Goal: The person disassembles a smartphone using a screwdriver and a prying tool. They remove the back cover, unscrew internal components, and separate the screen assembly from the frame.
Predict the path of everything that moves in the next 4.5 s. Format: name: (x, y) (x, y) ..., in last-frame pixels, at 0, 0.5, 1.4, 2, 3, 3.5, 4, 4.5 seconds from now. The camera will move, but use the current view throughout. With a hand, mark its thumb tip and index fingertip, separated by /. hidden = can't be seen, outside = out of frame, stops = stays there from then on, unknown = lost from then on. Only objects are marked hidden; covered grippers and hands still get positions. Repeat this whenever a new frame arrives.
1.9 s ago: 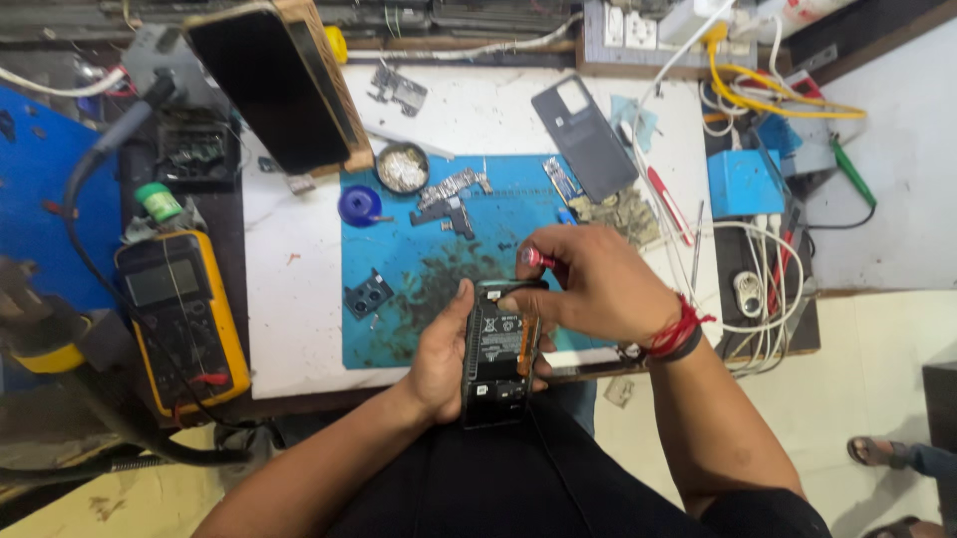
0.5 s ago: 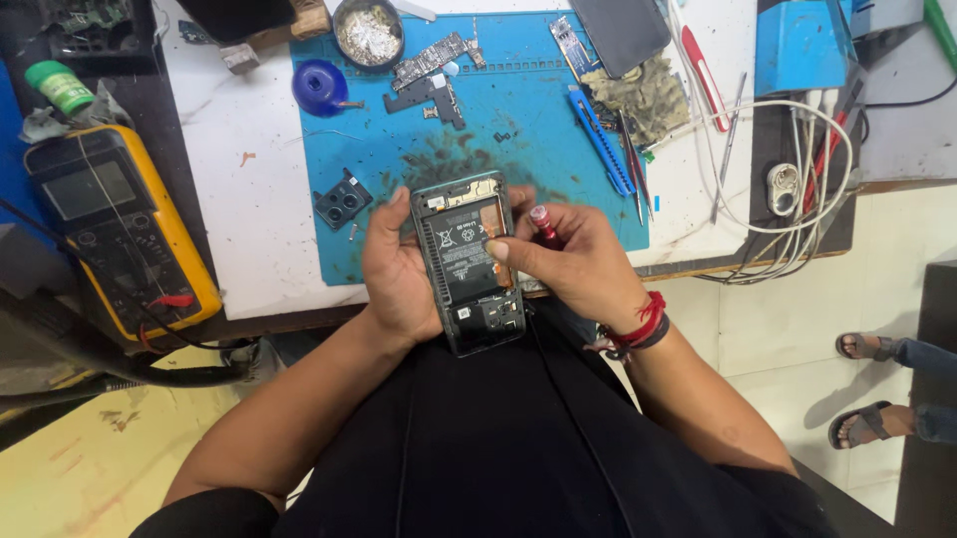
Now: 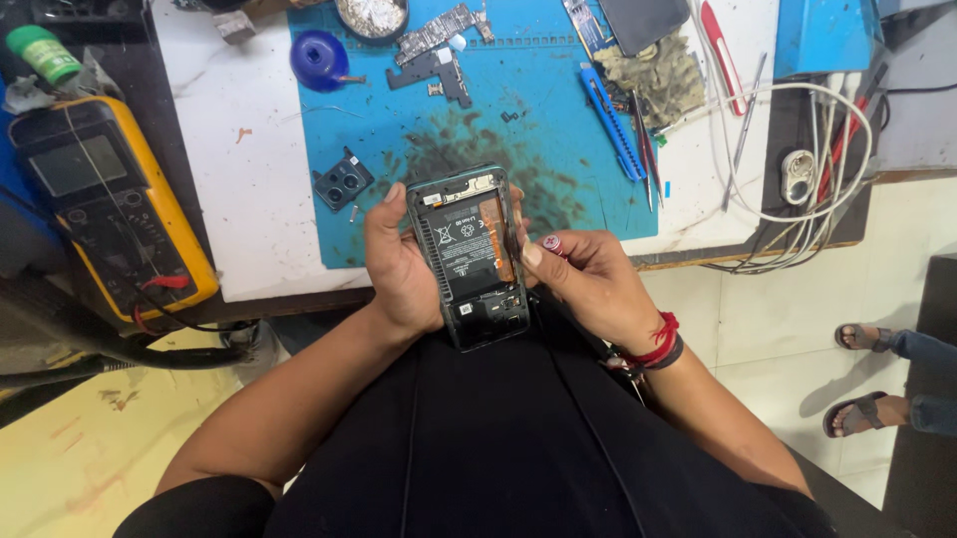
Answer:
opened smartphone: (470, 260) (464, 257) (436, 241) (431, 186) (507, 192) (505, 196) (508, 203) (512, 223)
red precision screwdriver: (553, 247) (556, 269) (569, 280) (550, 264) (638, 145) (647, 220) (621, 244) (646, 264)
left hand: (391, 179)/(505, 200) (384, 185)/(502, 200) (304, 208)/(447, 179) (272, 213)/(411, 123) (513, 277)/(504, 134) (513, 250)/(484, 120) (533, 277)/(491, 145) (523, 288)/(488, 158)
right hand: (530, 249)/(521, 276) (525, 274)/(518, 292) (542, 286)/(533, 295) (495, 285)/(515, 278) (583, 165)/(584, 114) (581, 202)/(582, 161) (582, 192)/(578, 160) (592, 229)/(601, 204)

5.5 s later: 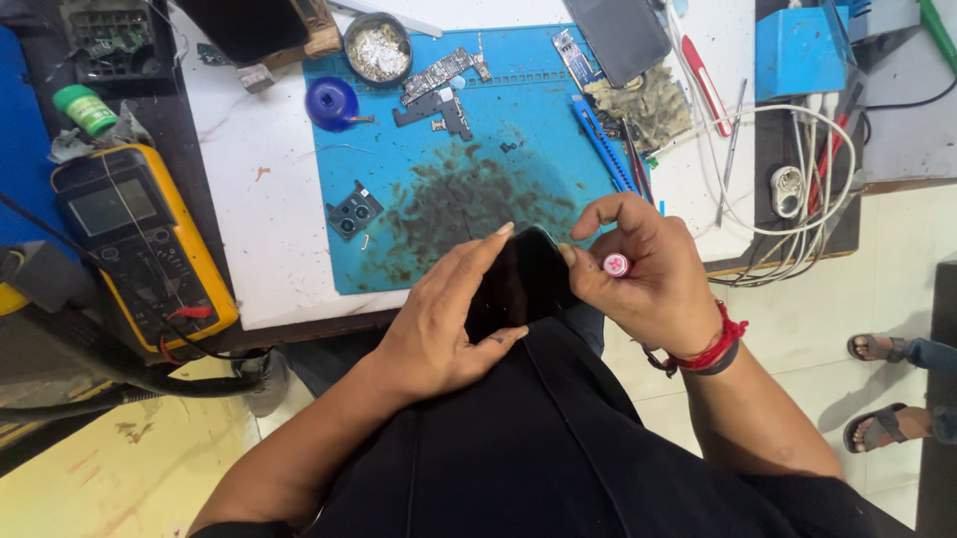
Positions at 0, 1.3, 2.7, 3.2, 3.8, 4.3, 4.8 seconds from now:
opened smartphone: (522, 284) (503, 306) (513, 343) (488, 348) (482, 353) stops
red precision screwdriver: (616, 266) (587, 82) stops
left hand: (519, 335)/(504, 223) (479, 304)/(551, 263) (496, 356)/(547, 282) (502, 287)/(535, 284) (495, 278)/(529, 286) (493, 284)/(528, 290) (485, 290)/(528, 293)
right hand: (568, 254)/(583, 235) (495, 154)/(529, 186) (577, 186)/(551, 221) (541, 194)/(530, 223) (530, 192)/(519, 230) (524, 206)/(523, 234) (502, 206)/(510, 233)

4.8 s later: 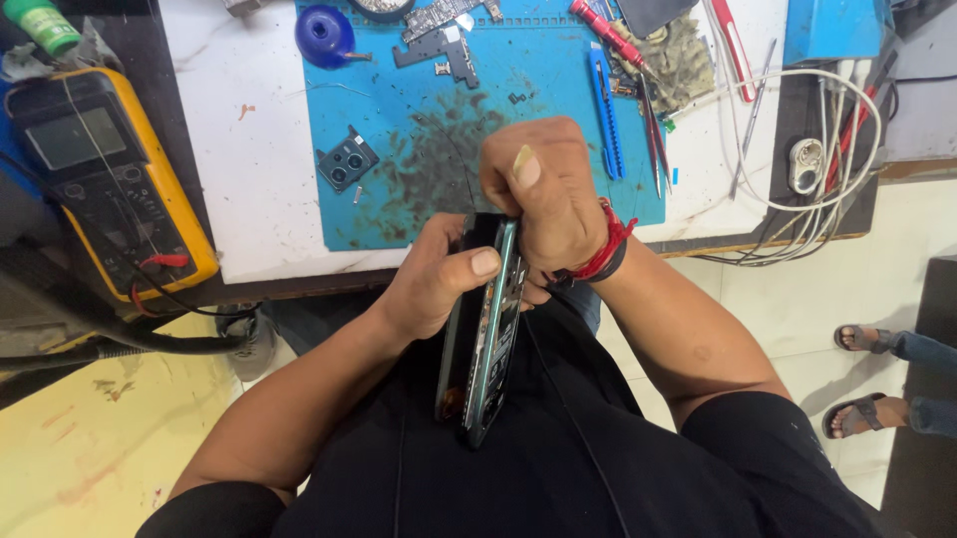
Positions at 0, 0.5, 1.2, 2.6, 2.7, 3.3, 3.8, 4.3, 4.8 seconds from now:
opened smartphone: (483, 329) (466, 303) (462, 288) (471, 305) stops
red precision screwdriver: (609, 34) (597, 11) (664, 73) (544, 160) (545, 165) (548, 167) (555, 160) (556, 160) (566, 151)
left hand: (491, 260)/(533, 266) (415, 211)/(538, 229) (412, 198)/(536, 226) (429, 208)/(533, 228) (429, 210)/(534, 230) (433, 213)/(540, 233) stops
right hand: (520, 165)/(520, 199) (591, 32)/(606, 3) (686, 86)/(796, 35) (572, 174)/(583, 127) (565, 174)/(585, 129) (581, 168)/(598, 133) (593, 164)/(616, 110) (593, 163)/(614, 120) (605, 157)/(645, 97)

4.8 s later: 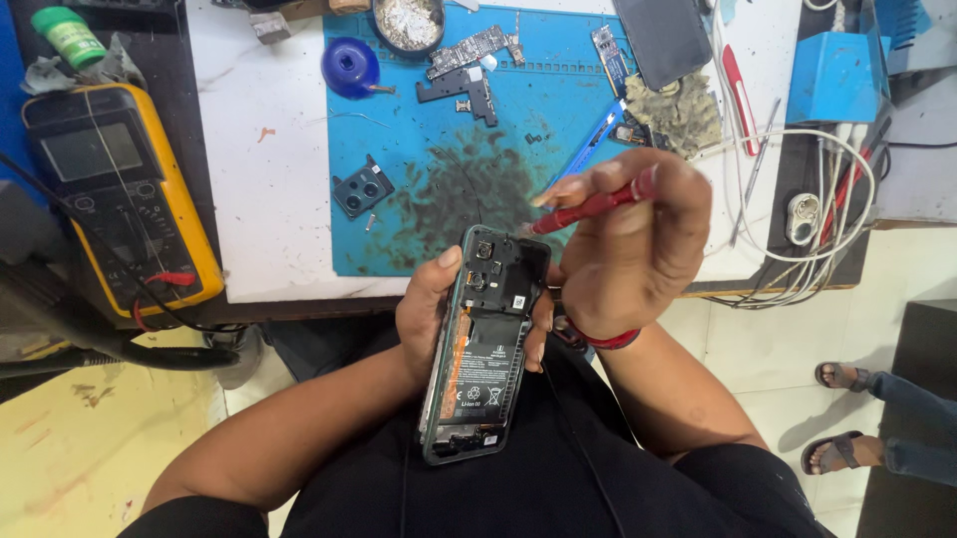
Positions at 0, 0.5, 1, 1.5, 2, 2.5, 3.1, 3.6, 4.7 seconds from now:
opened smartphone: (484, 345) (478, 314) (486, 221) (502, 237) (504, 262) (421, 226) (440, 262) (465, 289) (458, 313)
red precision screwdriver: (589, 206) (554, 52) (549, 81) stops
blue utility knife: (591, 143) (591, 143) (591, 143) (591, 143) (591, 143) (591, 143) (591, 143) (591, 143) (614, 187)
left hand: (452, 246)/(555, 271) (446, 235)/(536, 230) (535, 257)/(479, 143) (545, 278)/(489, 158) (532, 300)/(490, 178) (334, 191)/(427, 114) (341, 210)/(437, 152) (382, 234)/(485, 194) (426, 223)/(465, 238)
right hand: (626, 214)/(669, 166) (565, 75)/(577, 29) (560, 241)/(548, 165) (545, 272)/(565, 243) (551, 273)/(581, 261) (505, 255)/(519, 219) (497, 301)/(507, 288) (506, 290)/(519, 276) (563, 187)/(575, 159)

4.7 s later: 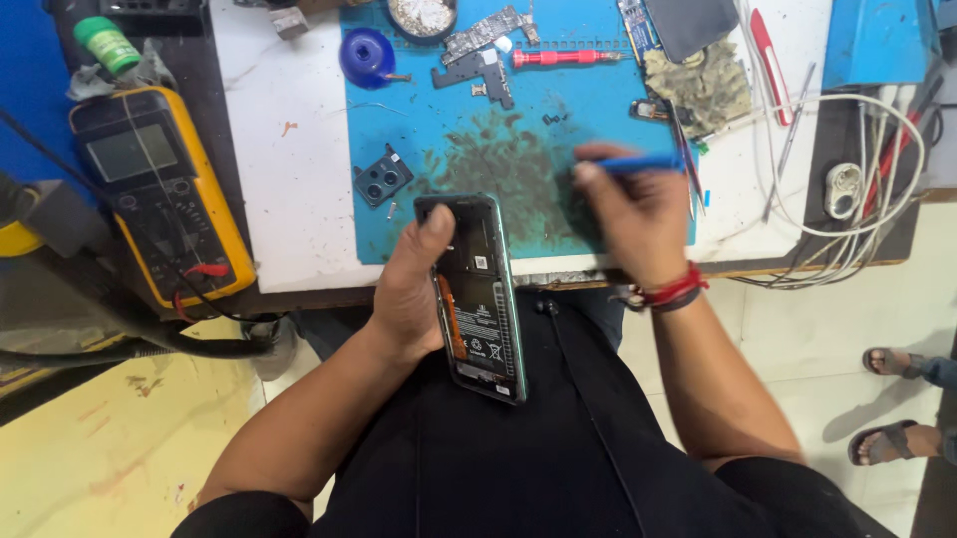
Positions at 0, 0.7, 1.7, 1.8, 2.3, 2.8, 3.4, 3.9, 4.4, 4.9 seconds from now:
opened smartphone: (474, 297) (484, 296) (483, 289) (482, 289) (485, 285) (484, 287) (484, 283) (482, 284) (468, 248) (482, 241)
blue utility knife: (631, 163) (628, 266) (621, 269) (620, 277) (611, 246) (624, 273) (608, 297) (598, 302) (540, 289) (569, 183)
left hand: (439, 208)/(479, 222) (457, 233)/(482, 233) (455, 232)/(477, 226) (457, 231)/(470, 222) (461, 226)/(471, 218) (450, 220)/(474, 221) (453, 222)/(484, 222) (454, 223)/(473, 218) (449, 194)/(459, 181) (464, 167)/(479, 160)
right hand: (581, 167)/(593, 138) (563, 269)/(570, 230) (550, 267)/(557, 238) (546, 267)/(550, 244) (555, 249)/(550, 223) (591, 257)/(571, 238) (577, 281)/(560, 253) (564, 279)/(552, 257) (512, 254)/(508, 222) (515, 193)/(520, 168)

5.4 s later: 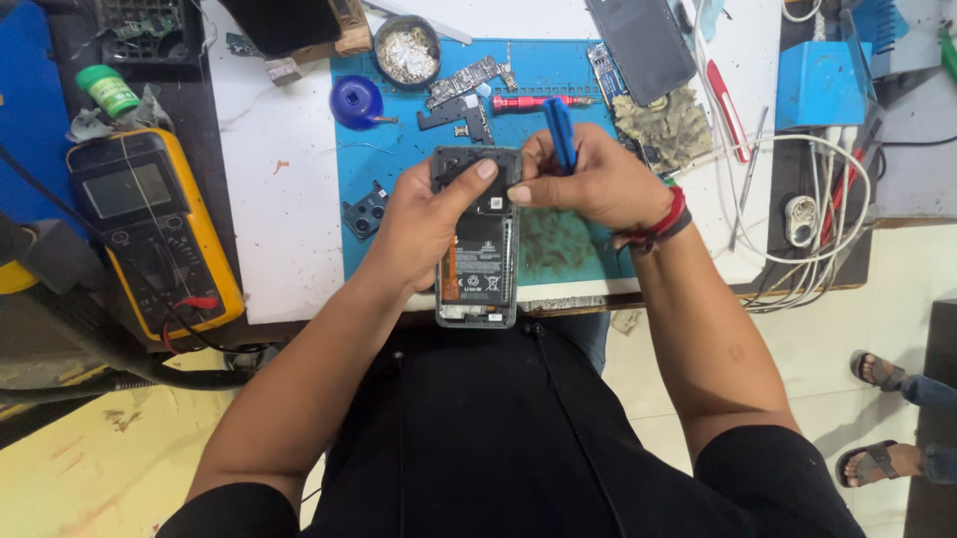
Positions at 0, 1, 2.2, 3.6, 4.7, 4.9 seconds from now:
opened smartphone: (477, 238) (456, 210) (465, 275) (475, 275) (496, 287) (496, 287)
blue utility knife: (561, 134) (579, 132) (643, 47) stops
left hand: (485, 165)/(498, 167) (449, 130)/(472, 136) (377, 192)/(498, 212) (396, 212)/(510, 216) (433, 211)/(508, 211) (439, 211)/(515, 212)
right hand: (517, 200)/(530, 189) (552, 155)/(551, 143) (513, 218)/(536, 199) (509, 286)/(522, 279) (522, 261)/(532, 242) (525, 250)/(535, 230)

